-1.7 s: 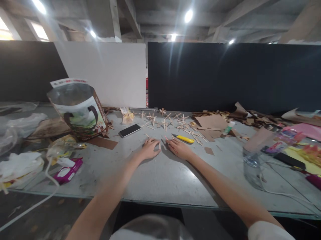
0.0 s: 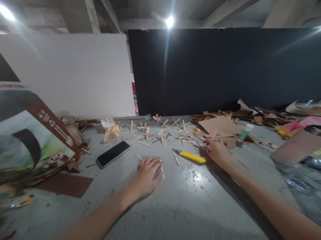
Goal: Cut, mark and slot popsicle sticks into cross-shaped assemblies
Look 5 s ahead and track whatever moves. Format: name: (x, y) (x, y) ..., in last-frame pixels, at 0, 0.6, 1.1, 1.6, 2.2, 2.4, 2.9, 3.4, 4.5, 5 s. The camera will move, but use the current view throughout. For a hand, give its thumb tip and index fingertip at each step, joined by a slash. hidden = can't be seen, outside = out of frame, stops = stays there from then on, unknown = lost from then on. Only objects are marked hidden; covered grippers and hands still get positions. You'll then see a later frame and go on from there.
pink pencil: (211, 141) (217, 146) (215, 144) (205, 135) (206, 132) (195, 148) (186, 167) (187, 167) (188, 170) (187, 171)
wooden popsicle stick: hidden hidden (208, 148) (189, 139) hidden hidden hidden hidden hidden hidden
left hand: (162, 173)/(165, 166) (162, 172)/(165, 165) (162, 172)/(165, 165) (162, 171)/(165, 165) (165, 175)/(165, 166) (165, 175)/(165, 166) (167, 179)/(167, 165) stops
right hand: (205, 146)/(202, 144) (212, 153)/(215, 153) (208, 149)/(212, 152) (188, 133)/(186, 138) (197, 138)/(196, 138) (191, 142)/(182, 145) (178, 160)/(172, 167) (177, 163)/(173, 170) (172, 170)/(172, 173) (172, 171)/(173, 175)

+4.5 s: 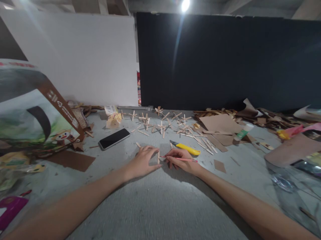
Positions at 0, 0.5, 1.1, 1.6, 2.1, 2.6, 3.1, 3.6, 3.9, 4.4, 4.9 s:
left hand: (161, 166)/(161, 152) (160, 166)/(161, 152) (160, 165)/(160, 152) (160, 165)/(160, 152) (160, 165)/(160, 152) (156, 157)/(156, 147) (159, 168)/(159, 151) (154, 155)/(158, 149) (150, 153)/(155, 147) (148, 155)/(154, 148) (148, 155)/(154, 148)

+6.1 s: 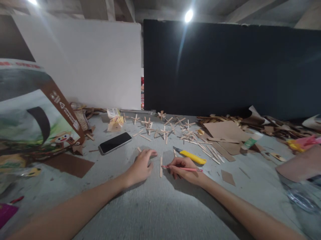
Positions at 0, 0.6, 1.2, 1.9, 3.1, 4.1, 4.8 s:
pink pencil: (184, 169) (184, 169) (182, 187) (179, 185) (184, 170) stops
left hand: (150, 163)/(157, 155) (146, 165)/(157, 158) (146, 171)/(154, 166) (148, 169)/(157, 164) (161, 171)/(162, 156) (162, 174)/(163, 157) (163, 174)/(163, 157)
right hand: (167, 167)/(170, 171) (167, 167)/(170, 171) (168, 186)/(165, 188) (167, 180)/(166, 184) (171, 164)/(168, 168) (169, 163)/(169, 168) (168, 164)/(169, 170)

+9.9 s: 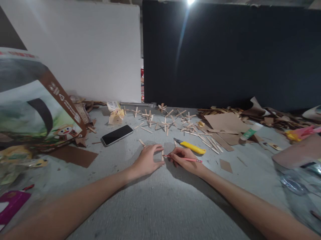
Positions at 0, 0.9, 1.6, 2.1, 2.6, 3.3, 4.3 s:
left hand: (163, 163)/(164, 149) (163, 163)/(164, 149) (160, 158)/(160, 145) (148, 151)/(151, 140) (148, 152)/(151, 140) stops

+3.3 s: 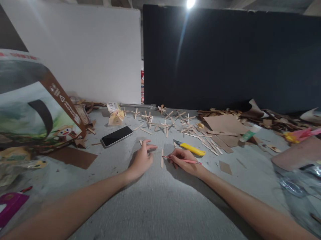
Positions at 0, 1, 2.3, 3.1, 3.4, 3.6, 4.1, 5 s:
pink pencil: (183, 161) (183, 161) (184, 161) (184, 161) (184, 161) (184, 161) (186, 161) (180, 149)
left hand: (150, 154)/(152, 142) (150, 155)/(152, 142) (150, 155)/(152, 143) (150, 155)/(152, 143) (150, 155)/(152, 143) (150, 155)/(153, 143) (164, 167)/(164, 149) (158, 156)/(163, 151)
right hand: (168, 155)/(169, 161) (168, 156)/(170, 162) (168, 156)/(170, 162) (168, 157)/(171, 163) (167, 157)/(171, 163) (168, 157)/(171, 163) (171, 154)/(172, 160) (180, 149)/(174, 140)

